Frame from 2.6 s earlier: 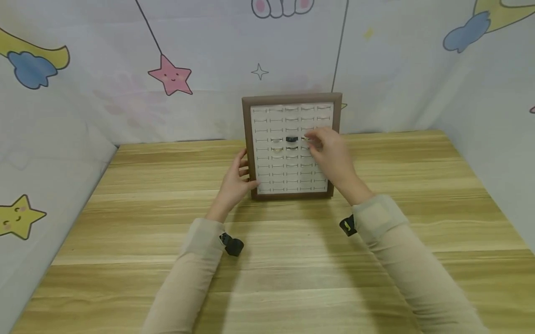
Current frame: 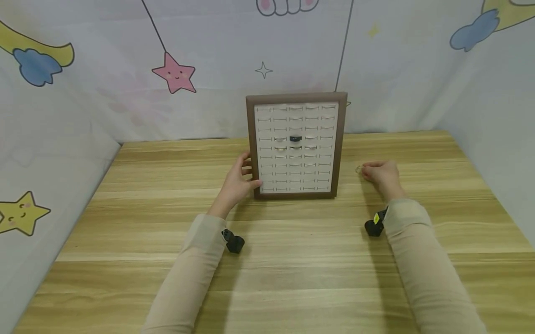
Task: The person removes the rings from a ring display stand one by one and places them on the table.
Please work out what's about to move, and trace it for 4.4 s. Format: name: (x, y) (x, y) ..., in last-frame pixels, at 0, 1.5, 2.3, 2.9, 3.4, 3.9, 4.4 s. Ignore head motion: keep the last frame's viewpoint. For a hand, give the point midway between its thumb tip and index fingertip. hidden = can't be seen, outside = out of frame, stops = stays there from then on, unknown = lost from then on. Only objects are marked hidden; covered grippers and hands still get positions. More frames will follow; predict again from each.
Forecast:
thin silver ring: (311, 148) (311, 148) (310, 147) (310, 148) (317, 142) (363, 137) (371, 166)
right hand: (357, 167) (335, 133) (306, 151) (306, 151) (316, 140) (356, 138) (366, 163)

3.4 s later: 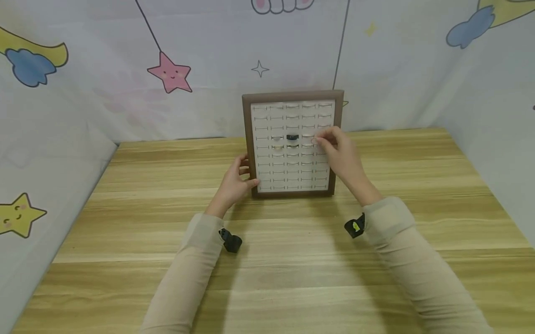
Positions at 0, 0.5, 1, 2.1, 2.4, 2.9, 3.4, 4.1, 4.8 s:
thin silver ring: (314, 140) (360, 135) (369, 164) (368, 171) stops
thick black ring: (293, 137) (293, 137) (293, 137) (293, 137) (293, 137) (293, 137) (292, 137) (291, 138) (314, 123)
right hand: (313, 139) (353, 136) (364, 161) (364, 167) (366, 145) (332, 119) (289, 139) (288, 141) (310, 126)

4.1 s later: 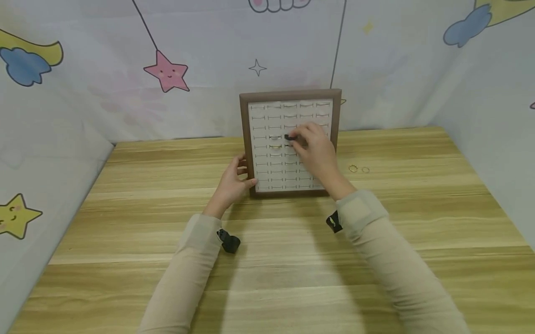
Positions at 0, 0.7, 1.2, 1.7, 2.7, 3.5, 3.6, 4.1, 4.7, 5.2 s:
thick black ring: (289, 137) (312, 123) (372, 134) (378, 165) (378, 171) stops
right hand: (286, 140) (308, 126) (366, 131) (375, 162) (375, 166) (334, 124) (321, 128) (289, 146) (284, 149) (285, 149)

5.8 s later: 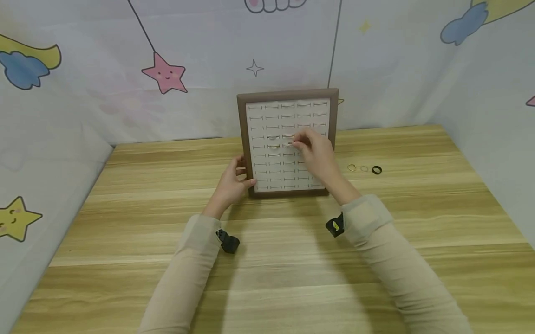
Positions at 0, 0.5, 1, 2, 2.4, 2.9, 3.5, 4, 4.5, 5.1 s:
thin bronze ring: (292, 143) (351, 125) (391, 153) (387, 172) stops
right hand: (289, 143) (343, 117) (380, 150) (382, 167) (380, 155) (350, 110) (282, 139) (270, 149) stops

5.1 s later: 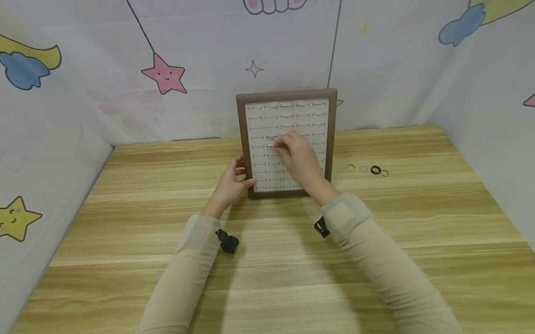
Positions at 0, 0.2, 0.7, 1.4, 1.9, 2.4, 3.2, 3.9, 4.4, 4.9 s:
gold ring: (273, 147) (278, 142) (334, 110) (387, 152) (388, 169) (394, 169) stops
right hand: (270, 148) (275, 141) (330, 109) (380, 146) (382, 164) (387, 166) (387, 151) (304, 123) (268, 141) (266, 141)

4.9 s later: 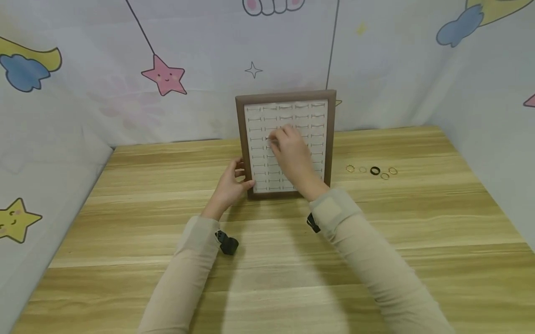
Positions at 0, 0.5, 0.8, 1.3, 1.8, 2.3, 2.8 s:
silver ring with stone: (271, 139) (271, 140) (274, 136) (325, 119) (381, 139) (403, 163) (407, 174)
right hand: (265, 142) (267, 143) (271, 139) (321, 120) (373, 135) (394, 160) (399, 173)

